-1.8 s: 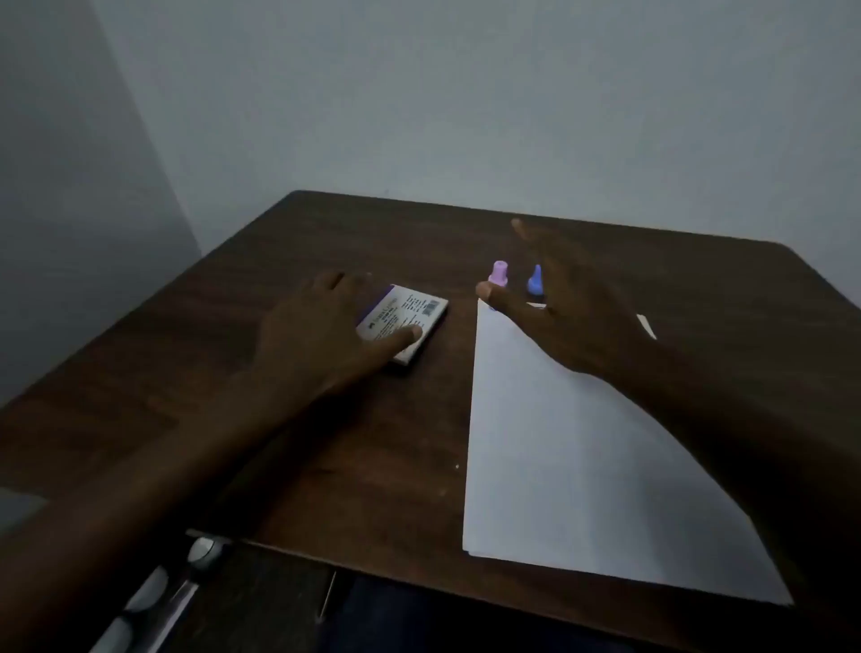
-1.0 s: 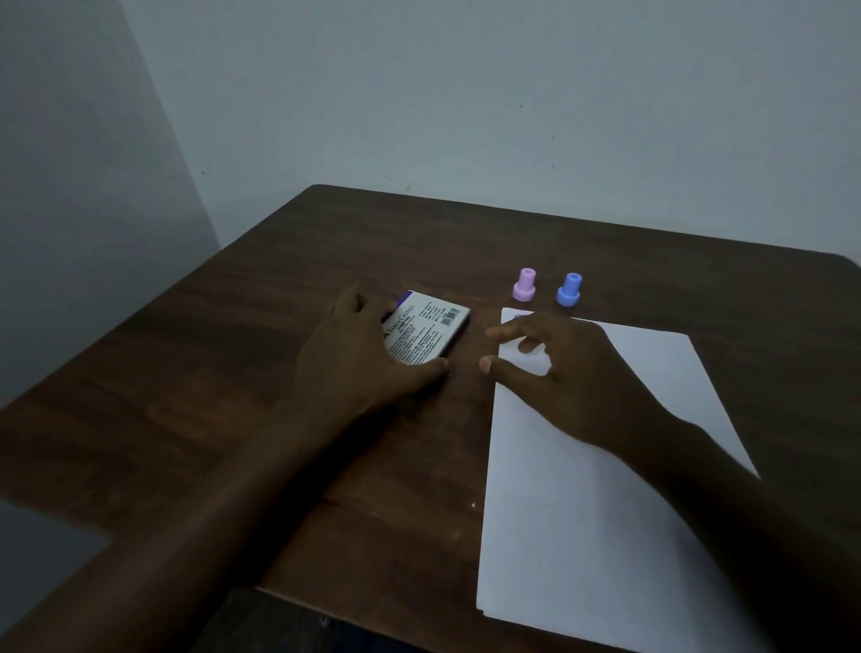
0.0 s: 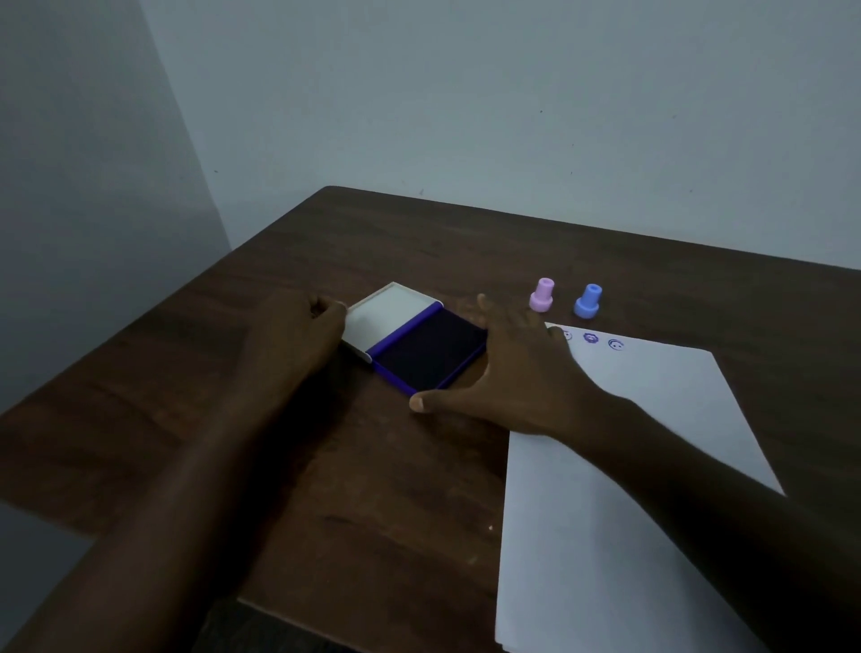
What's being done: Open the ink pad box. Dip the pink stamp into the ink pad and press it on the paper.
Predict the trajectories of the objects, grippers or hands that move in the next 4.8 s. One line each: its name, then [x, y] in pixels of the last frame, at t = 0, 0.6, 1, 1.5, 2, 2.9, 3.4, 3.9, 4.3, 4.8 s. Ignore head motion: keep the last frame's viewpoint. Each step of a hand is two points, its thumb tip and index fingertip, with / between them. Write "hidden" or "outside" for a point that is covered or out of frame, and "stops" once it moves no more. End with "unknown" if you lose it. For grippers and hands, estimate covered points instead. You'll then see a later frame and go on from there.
pink stamp: [542, 294] [542, 294] [542, 293] [457, 299] [450, 280] [429, 337] [428, 337] [430, 336] [558, 272] [693, 302]
pink stamp cap: hidden hidden hidden [448, 314] [414, 283] hidden hidden hidden hidden hidden
left hand: [335, 302]/[330, 323] [365, 301]/[354, 298] [375, 301]/[361, 290] [431, 299]/[419, 282] [421, 299]/[427, 278] [363, 256]/[365, 269] [367, 257]/[369, 270] [373, 259]/[375, 270] [396, 272]/[400, 282] [546, 286]/[554, 285]
right hand: [414, 398]/[456, 302] [535, 285]/[551, 266] [535, 287]/[552, 297] [454, 294]/[462, 295] [466, 282]/[449, 281] [424, 332]/[419, 318] [424, 335]/[420, 318] [425, 335]/[422, 319] [561, 268]/[555, 270] [695, 297]/[689, 299]

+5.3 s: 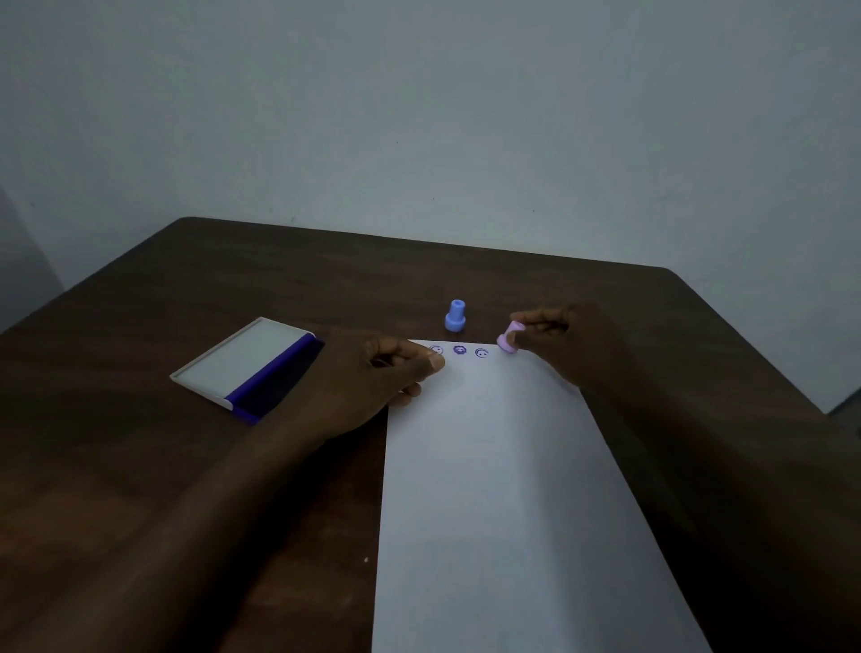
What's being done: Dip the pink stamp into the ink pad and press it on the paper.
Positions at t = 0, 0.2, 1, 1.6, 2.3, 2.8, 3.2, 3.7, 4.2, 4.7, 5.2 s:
pink stamp: [510, 338] [507, 343] [508, 348] [510, 347] [510, 345] [620, 248] [636, 265] [489, 315] [449, 340] [447, 341] [443, 345]
left hand: [437, 355]/[440, 357] [432, 353]/[432, 355] [426, 357]/[427, 358] [429, 356]/[430, 360] [430, 354]/[430, 359] [427, 356]/[428, 361] [425, 356]/[429, 360] [432, 358]/[433, 324] [440, 360]/[435, 328] [441, 361]/[435, 331] [439, 363]/[435, 336]
right hand: [510, 338]/[507, 330] [505, 343]/[505, 326] [504, 348]/[504, 332] [505, 347]/[506, 333] [503, 346]/[504, 333] [632, 244]/[625, 243] [645, 266]/[628, 267] [505, 320]/[488, 305] [463, 345]/[451, 329] [456, 352]/[445, 336] [456, 352]/[444, 336]

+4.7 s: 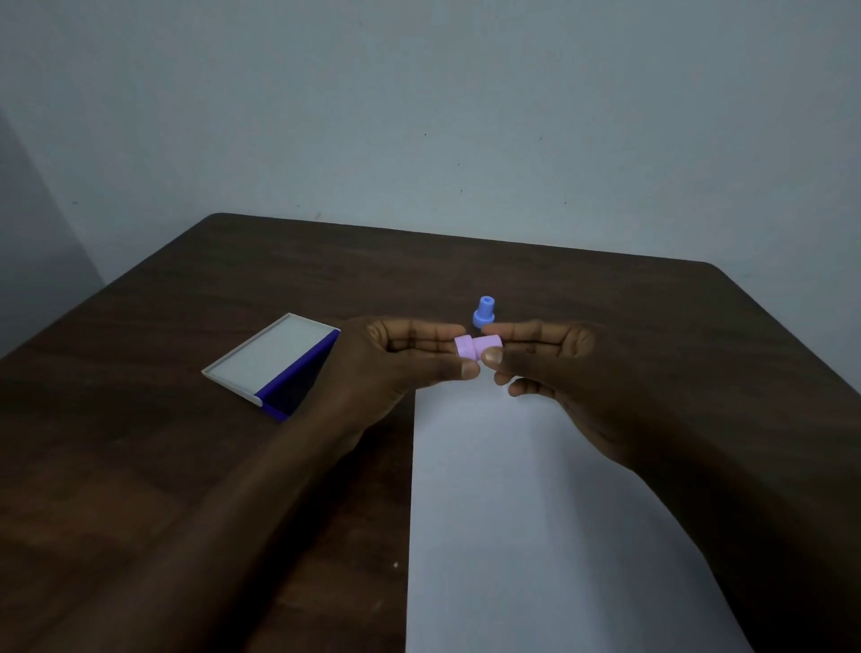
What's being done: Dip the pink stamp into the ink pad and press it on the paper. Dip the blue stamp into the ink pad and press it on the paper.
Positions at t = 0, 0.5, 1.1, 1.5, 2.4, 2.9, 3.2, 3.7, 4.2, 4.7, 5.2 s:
pink stamp: [483, 346] [479, 350] [475, 301] [445, 289] [436, 308] stops
blue stamp: [484, 311] [484, 311] [484, 311] [484, 311] [481, 314] [500, 253] [463, 303] [460, 321] [454, 314] [328, 375] [327, 380]
pink stamp cap: [461, 347] [462, 350] [464, 305] hidden hidden hidden hidden hidden hidden hidden hidden
blue stamp cap: hidden hidden hidden hidden hidden [489, 255] [450, 305] [443, 323] [309, 243] [276, 248] [248, 250]
left hand: [474, 364]/[466, 333] [471, 366]/[467, 338] [381, 289]/[389, 277] [336, 274]/[336, 270] [324, 274]/[325, 270] [354, 283]/[356, 272] [440, 343]/[442, 307] [443, 340]/[441, 305] [324, 263]/[318, 240] [283, 265]/[282, 241] [254, 269]/[250, 242]
right hand: [489, 355]/[478, 338] [489, 355]/[476, 338] [495, 296]/[478, 290] [438, 291]/[439, 281] [473, 313]/[479, 298] [506, 249]/[497, 259] [480, 299]/[465, 296] [470, 323]/[458, 314] [455, 309]/[445, 294] [327, 378]/[324, 352] [327, 381]/[325, 352]

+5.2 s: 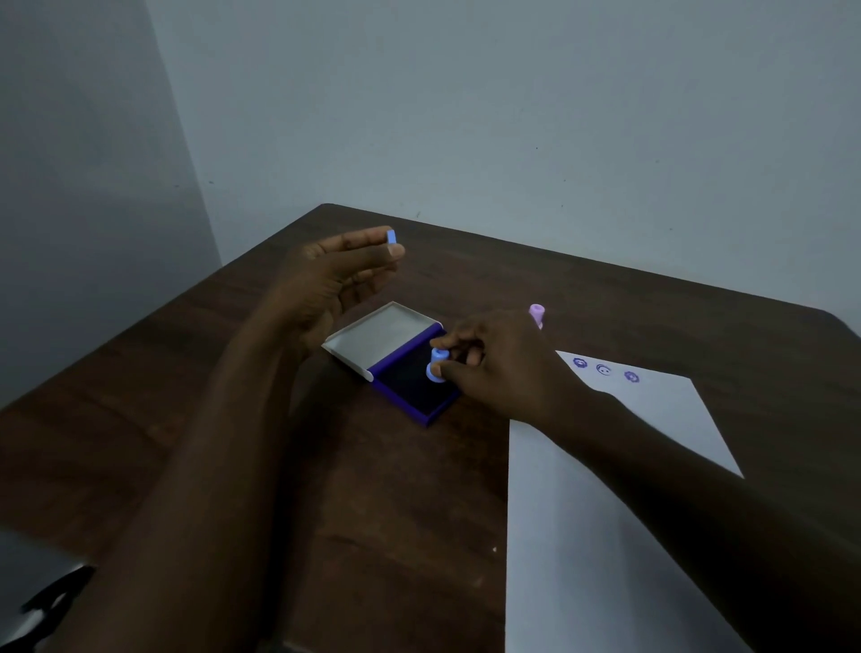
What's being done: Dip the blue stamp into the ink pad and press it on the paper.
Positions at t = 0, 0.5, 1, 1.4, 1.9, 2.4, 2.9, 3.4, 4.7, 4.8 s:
blue stamp: [437, 365] [435, 366] [440, 358] [571, 283] [659, 289] [694, 354] [664, 372] stops
blue stamp cap: [391, 237] [393, 240] [403, 244] [426, 246] [544, 304] [569, 340] [561, 340] stops
left hand: [394, 254]/[393, 230] [394, 258]/[394, 234] [403, 261]/[404, 237] [427, 262]/[431, 238] [538, 323]/[555, 292] [569, 362]/[576, 338] [557, 359]/[569, 334] stops
right hand: [436, 366]/[434, 339] [433, 366]/[431, 338] [437, 358]/[436, 333] [580, 286]/[552, 290] [683, 295]/[644, 285] [694, 353]/[695, 336] [661, 372]/[657, 348] [655, 375]/[653, 362] stops

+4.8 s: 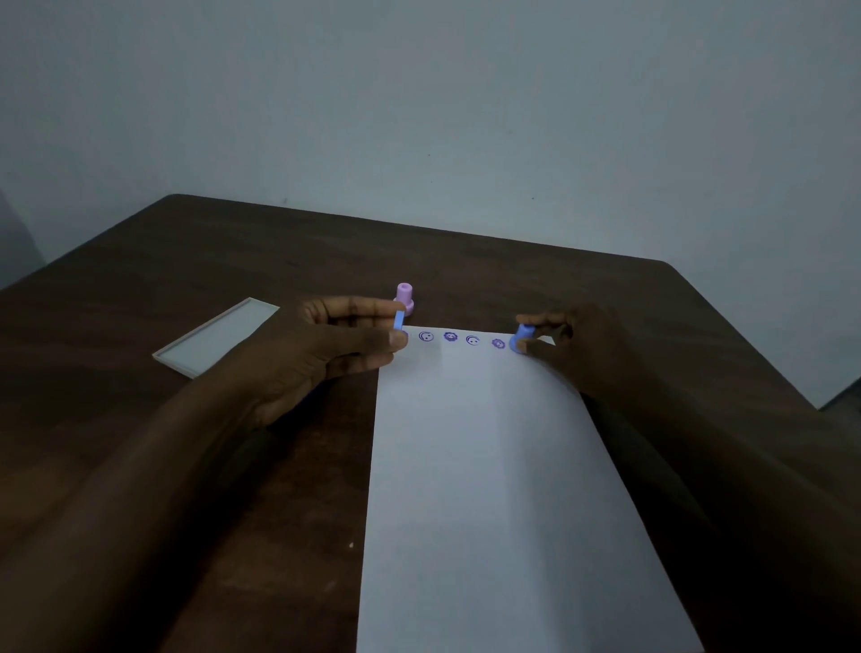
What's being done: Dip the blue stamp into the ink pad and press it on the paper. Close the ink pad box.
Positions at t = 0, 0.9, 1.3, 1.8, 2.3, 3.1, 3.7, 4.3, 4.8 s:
purple ink pad box with white lid: [217, 337] [217, 337] [217, 337] [217, 337] [217, 337] [217, 337] [217, 337] [217, 337] [237, 363]
blue stamp: [522, 338] [486, 297] [435, 328] [429, 334] [431, 337] [450, 296] [449, 302] [432, 304] [432, 304]
blue stamp cap: [400, 320] [411, 331] [411, 328] [414, 334] [417, 339] hidden hidden hidden hidden
left hand: [396, 343]/[410, 310] [402, 351]/[418, 312] [407, 355]/[418, 319] [413, 359]/[418, 323] [416, 355]/[415, 329] [380, 328]/[376, 309] [372, 325]/[368, 305] [267, 285]/[260, 272] [229, 332]/[206, 318]
right hand: [517, 342]/[515, 329] [510, 302]/[486, 298] [448, 329]/[442, 314] [442, 338]/[438, 316] [439, 340]/[435, 321] [456, 299]/[453, 289] [447, 310]/[451, 297] [384, 319]/[403, 280] [238, 437]/[308, 317]

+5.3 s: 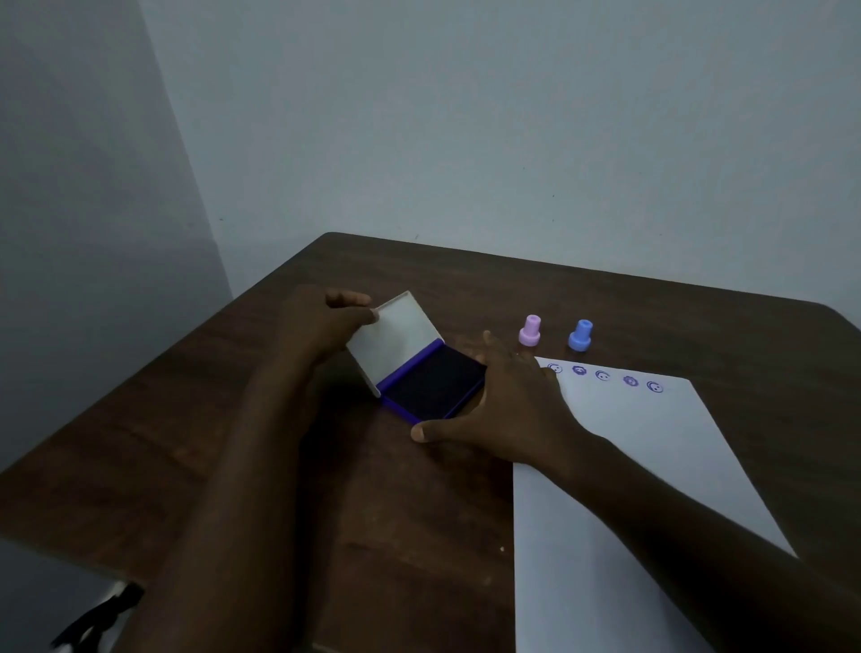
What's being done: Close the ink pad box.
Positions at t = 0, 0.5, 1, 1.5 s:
purple ink pad box with white lid: [417, 366] [446, 372] [448, 379] [436, 380]
left hand: [375, 310]/[373, 302] [456, 383]/[450, 352] [465, 407]/[455, 370] [441, 371]/[426, 337]
right hand: [409, 427]/[458, 338] [439, 428]/[509, 308] [524, 401]/[576, 281] [582, 402]/[605, 330]

